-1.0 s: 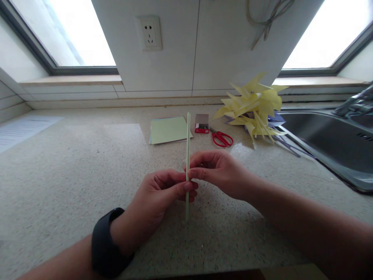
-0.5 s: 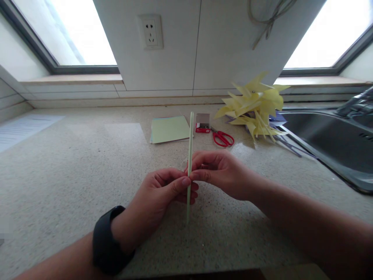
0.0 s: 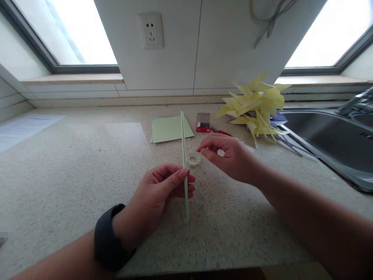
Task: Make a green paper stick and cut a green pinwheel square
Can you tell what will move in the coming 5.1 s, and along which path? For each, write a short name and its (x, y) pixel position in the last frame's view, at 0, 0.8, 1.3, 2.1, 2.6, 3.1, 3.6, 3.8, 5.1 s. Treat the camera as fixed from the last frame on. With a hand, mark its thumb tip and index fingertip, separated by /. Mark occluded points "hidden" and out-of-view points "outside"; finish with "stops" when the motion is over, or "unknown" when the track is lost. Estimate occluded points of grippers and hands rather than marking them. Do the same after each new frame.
rolled green paper stick: (185, 166) (185, 166) (180, 161) (181, 163) (184, 164) (185, 165) (185, 166) (192, 168) (185, 171)
small roll of clear tape: (194, 160) (194, 160) (192, 160) (193, 167) (194, 164) (194, 169) (195, 169) (197, 174) (197, 170)
left hand: (188, 171)/(188, 175) (188, 172)/(188, 177) (184, 168)/(184, 171) (185, 170)/(188, 172) (187, 175)/(190, 178) (187, 175)/(192, 179) (188, 176)/(192, 181) (192, 182)/(196, 186) (189, 171)/(190, 175)
right hand: (201, 152)/(199, 154) (194, 163)/(193, 165) (198, 163)/(196, 164) (202, 173)/(200, 173) (198, 169)/(202, 170) (198, 174)/(200, 180) (200, 172)/(200, 179) (195, 176)/(206, 187) (198, 179)/(192, 172)

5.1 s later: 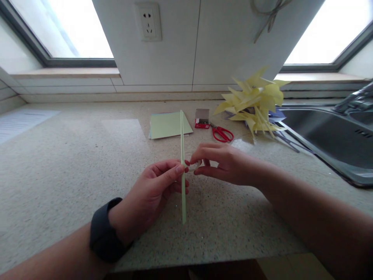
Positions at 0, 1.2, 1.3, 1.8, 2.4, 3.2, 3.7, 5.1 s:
small roll of clear tape: (195, 165) (197, 156) (196, 159) (197, 162) (198, 167) (196, 168) (196, 170) (197, 171)
left hand: (187, 166)/(188, 170) (189, 170)/(189, 176) (189, 170)/(190, 175) (189, 174)/(192, 180) (189, 174)/(193, 177) (187, 170)/(189, 172) (189, 173)/(191, 176) (185, 167)/(187, 165)
right hand: (196, 174)/(191, 168) (196, 164)/(202, 170) (197, 162)/(204, 170) (200, 165)/(201, 176) (205, 169)/(203, 176) (203, 172)/(200, 175) (203, 173)/(199, 177) (206, 175)/(201, 180)

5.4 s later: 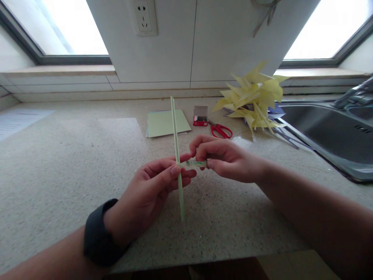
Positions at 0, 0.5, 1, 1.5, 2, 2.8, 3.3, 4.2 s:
small roll of clear tape: (196, 163) (194, 172) (195, 169) (192, 167) (193, 168) (193, 168) (192, 169) (190, 155)
left hand: (183, 166)/(186, 169) (186, 172)/(189, 177) (184, 167)/(191, 166) (180, 164)/(184, 163) (181, 165)/(185, 163) (182, 164)/(185, 162) (180, 163)/(183, 162) (184, 173)/(188, 177)
right hand: (205, 165)/(203, 171) (201, 175)/(198, 177) (204, 170)/(199, 175) (202, 169)/(192, 170) (204, 176)/(201, 179) (203, 172)/(200, 176) (203, 171)/(199, 176) (194, 157)/(193, 164)

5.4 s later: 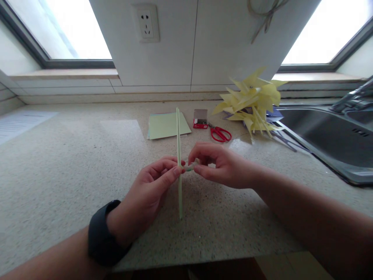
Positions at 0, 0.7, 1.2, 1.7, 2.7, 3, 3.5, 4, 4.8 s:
rolled green paper stick: (180, 163) (181, 164) (181, 165) (182, 165) (180, 165) (181, 165) (181, 164) (181, 165) (172, 157)
small roll of clear tape: (192, 166) (192, 171) (193, 172) (193, 172) (191, 170) (192, 171) (191, 170) (191, 172) (183, 159)
left hand: (183, 168)/(184, 173) (184, 169)/(185, 172) (185, 170)/(185, 175) (185, 170)/(185, 176) (184, 169)/(185, 173) (184, 169)/(184, 175) (185, 170)/(183, 177) (185, 170)/(183, 175) (177, 161)/(177, 162)
right hand: (192, 170)/(191, 169) (200, 174)/(197, 178) (200, 175)/(200, 179) (200, 175)/(200, 178) (201, 173)/(199, 179) (199, 175)/(198, 180) (200, 172)/(196, 179) (199, 176)/(198, 181) (186, 164)/(193, 161)

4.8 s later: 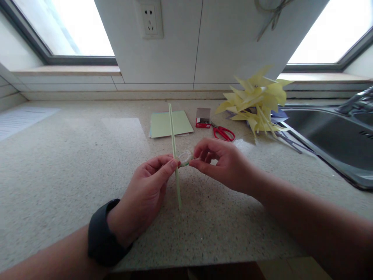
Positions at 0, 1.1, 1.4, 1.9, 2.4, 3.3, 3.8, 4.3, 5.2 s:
small roll of clear tape: (185, 159) (188, 162) (186, 161) (189, 162) (198, 156) (198, 159) hidden hidden hidden
left hand: (180, 160)/(180, 162) (181, 162)/(181, 164) (178, 159)/(177, 164) (179, 161)/(181, 165) (177, 158)/(178, 161) (182, 162)/(181, 168) (184, 163)/(182, 169) (182, 163)/(181, 168) (189, 168)/(190, 165)
right hand: (189, 164)/(196, 161) (202, 159)/(203, 159) (200, 151)/(205, 152) (198, 163)/(187, 153) (205, 160)/(207, 156) (197, 163)/(192, 160) (196, 168)/(183, 166) (196, 169)/(181, 166) (195, 167)/(184, 163)

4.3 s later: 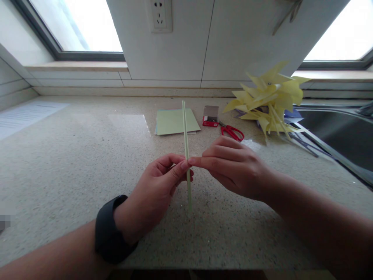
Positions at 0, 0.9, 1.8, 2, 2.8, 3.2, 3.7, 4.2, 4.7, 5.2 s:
left hand: (191, 162)/(190, 167) (197, 168)/(199, 165) (196, 168)/(192, 159) (196, 168)/(194, 160) (194, 168)/(189, 156) (194, 169)/(188, 156) (196, 170)/(192, 158) (195, 167)/(196, 154) (200, 173)/(198, 156) (195, 169)/(189, 159)
right hand: (205, 168)/(189, 165) (205, 167)/(192, 162) (205, 165)/(190, 160) (206, 164)/(189, 160) (209, 163)/(186, 161) (208, 163)/(185, 161) (209, 162)/(187, 157) (207, 162)/(189, 162) (206, 164)/(190, 157) (207, 162)/(202, 159)

